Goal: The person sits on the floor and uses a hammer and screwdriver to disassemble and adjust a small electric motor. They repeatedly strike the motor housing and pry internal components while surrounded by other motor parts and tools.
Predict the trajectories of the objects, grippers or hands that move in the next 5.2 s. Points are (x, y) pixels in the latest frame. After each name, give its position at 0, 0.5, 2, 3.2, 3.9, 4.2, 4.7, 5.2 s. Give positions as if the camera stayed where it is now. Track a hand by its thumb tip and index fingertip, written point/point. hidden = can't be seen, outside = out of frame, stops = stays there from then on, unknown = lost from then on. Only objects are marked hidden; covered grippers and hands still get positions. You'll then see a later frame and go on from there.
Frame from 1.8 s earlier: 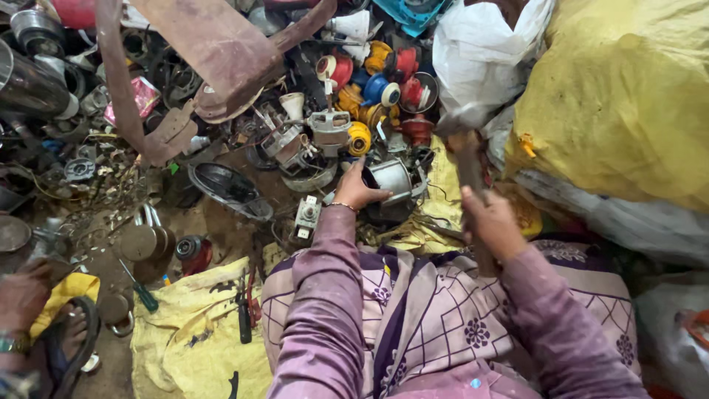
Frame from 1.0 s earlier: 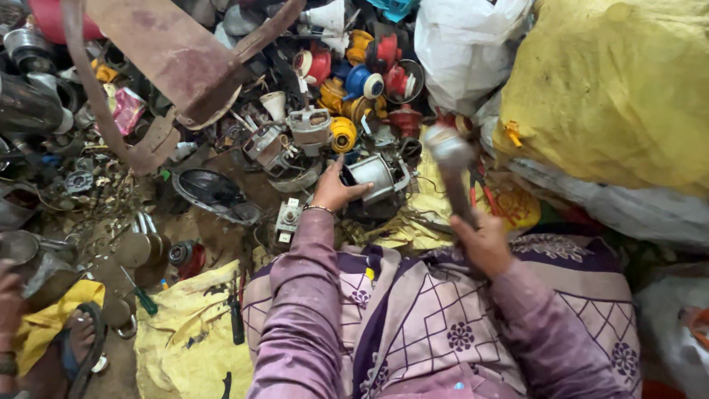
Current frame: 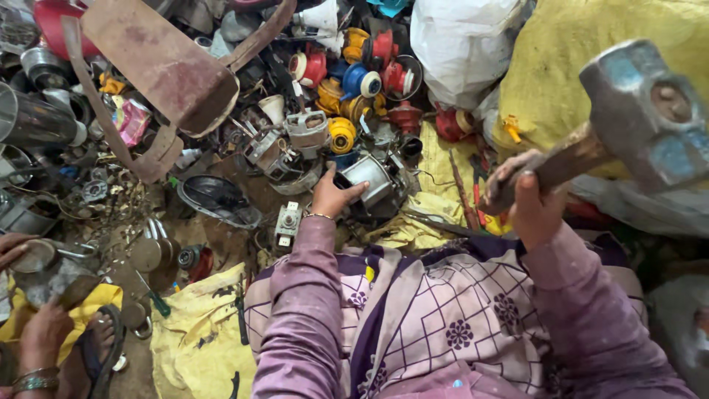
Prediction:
wooden-handled hammer: (598, 139) (439, 171) (454, 166) (511, 141) (470, 196) (472, 205) stops
left hand: (366, 186)/(330, 163) (364, 181)/(335, 165) (362, 182)/(334, 165) (380, 197)/(343, 167) (374, 197)/(342, 169) (371, 192)/(346, 173) (375, 193)/(324, 154) (370, 187)/(341, 155)
right hand: (526, 184)/(512, 181) (437, 199)/(446, 205) (450, 194)/(460, 201) (452, 175)/(456, 173) (465, 220)/(465, 229) (461, 212)/(461, 223) (457, 216)/(459, 225) (455, 214)/(462, 225)

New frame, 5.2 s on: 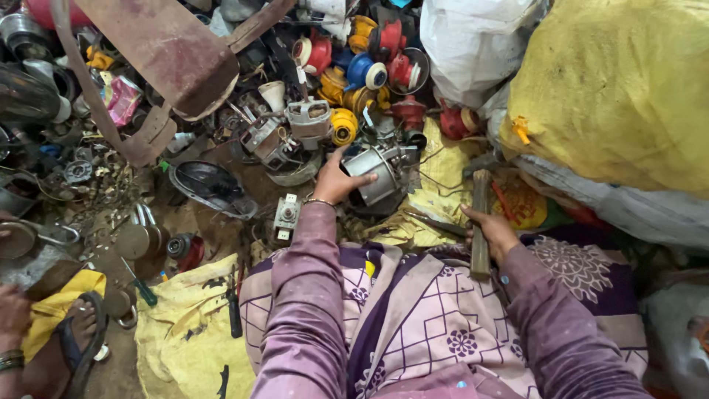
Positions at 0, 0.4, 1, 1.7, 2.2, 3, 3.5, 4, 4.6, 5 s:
wooden-handled hammer: (481, 205) (507, 160) (429, 191) (450, 191) (468, 172) (460, 184) (460, 184) (459, 183) (454, 188) (453, 183)
left hand: (376, 177)/(347, 141) (387, 189)/(352, 142) (373, 164)/(347, 147) (352, 151)/(349, 163) (402, 184)/(386, 154) (414, 175)/(405, 157) (380, 205)/(357, 150) (380, 185)/(357, 151) (387, 191)/(367, 146) (382, 184)/(353, 138)
right hand: (462, 208)/(468, 219) (488, 201)/(485, 191) (428, 209)/(435, 222) (445, 213)/(451, 211) (462, 198)/(470, 203) (451, 197)/(454, 213) (449, 198)/(453, 212) (446, 197)/(452, 210) (444, 201)/(448, 212) (441, 201)/(447, 212)

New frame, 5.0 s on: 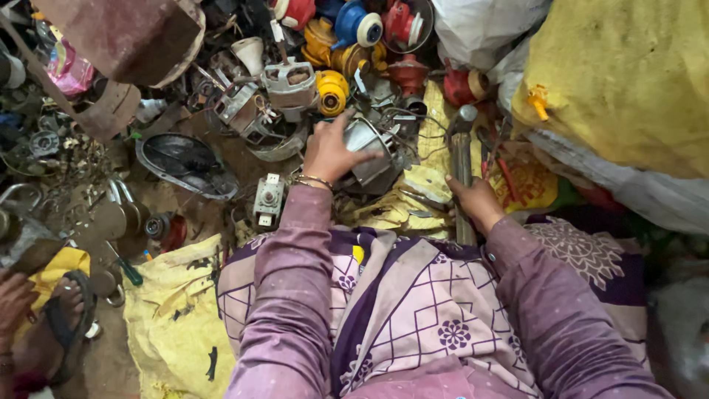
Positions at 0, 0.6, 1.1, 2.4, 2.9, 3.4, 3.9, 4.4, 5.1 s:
wooden-handled hammer: (462, 162) (455, 164) (509, 141) (475, 172) (470, 185) (473, 177) stops
silver cylindrical electric motor with wires: (367, 149) (367, 145) (365, 141) (364, 144) (376, 146) (407, 172) (403, 173) (400, 172) (363, 134)
left hand: (381, 162)/(349, 107) (373, 176)/(357, 116) (378, 169)/(344, 121) (375, 167)/(346, 121) (377, 176)/(365, 114) (403, 203)/(402, 132) (395, 201)/(410, 138) (398, 203)/(409, 143) (365, 166)/(342, 111)
right hand: (448, 178)/(453, 190) (449, 176)/(457, 189) (507, 171)/(501, 177) (464, 174)/(463, 189) (459, 191)/(475, 188) (429, 217)/(452, 149) (418, 211)/(438, 153) (423, 211)/(445, 154) (486, 157)/(491, 143)

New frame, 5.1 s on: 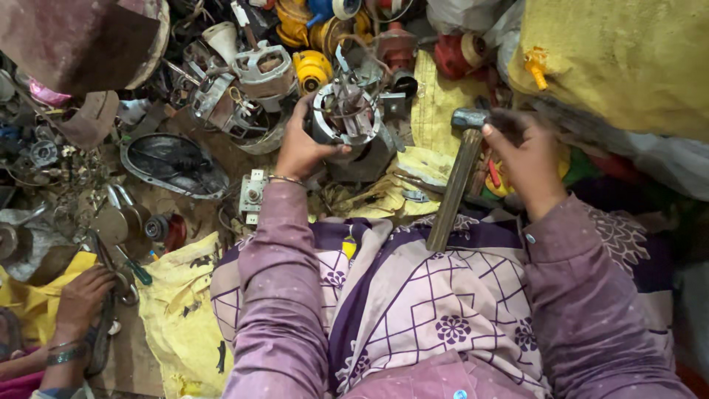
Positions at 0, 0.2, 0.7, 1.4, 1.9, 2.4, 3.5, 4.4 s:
silver cylindrical electric motor with wires: (345, 115) (357, 129) (374, 146) (372, 146) (369, 146) (376, 148) stops
left hand: (350, 152)/(320, 92) (359, 168)/(343, 99) (360, 178)/(373, 113) (366, 177)/(373, 113) (366, 176)/(372, 113) (374, 114)/(361, 114) (370, 108)/(358, 112) (367, 106)/(356, 112)
right hand: (485, 130)/(492, 112) (469, 143)/(477, 126) (425, 188)/(430, 168) (418, 191)/(420, 180) (442, 148)/(451, 135) (406, 178)/(407, 146) (503, 167)/(521, 164) (472, 163)/(487, 160)

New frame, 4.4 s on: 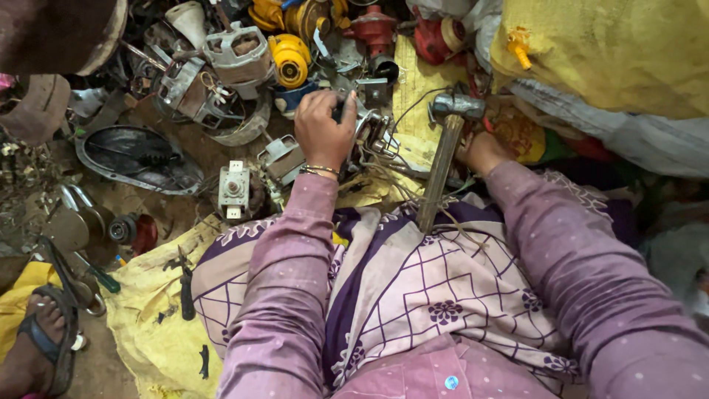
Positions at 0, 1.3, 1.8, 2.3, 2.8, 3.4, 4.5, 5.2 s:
long red screwdriver: hidden (486, 133) (443, 134) (446, 162) stops
right hand: (454, 152)/(468, 148) (480, 149)/(491, 126) (478, 171)/(470, 171) (485, 176)/(478, 197) (485, 172)/(483, 196) (485, 173)/(472, 184) (485, 173)/(473, 186) (476, 179)/(471, 193)

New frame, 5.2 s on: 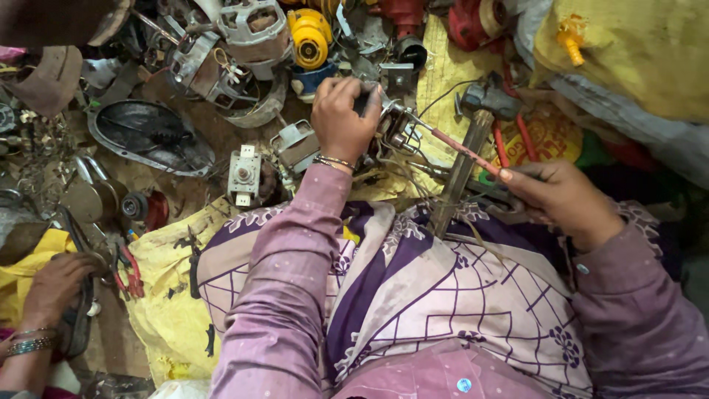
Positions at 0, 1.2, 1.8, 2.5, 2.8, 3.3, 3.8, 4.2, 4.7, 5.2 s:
long red screwdriver: (476, 158) (470, 148) (473, 157) (481, 154) (491, 154) (498, 144) (499, 146) (493, 152) (482, 151) (498, 103)
right hand: (510, 179)/(502, 192) (491, 175)/(492, 149) (500, 190)/(499, 162) (514, 184)/(520, 162) (543, 169)/(532, 147) (565, 149)/(544, 141) (576, 147)/(554, 132) (524, 185)/(548, 156) (521, 177)/(536, 150) (495, 146)/(516, 137)

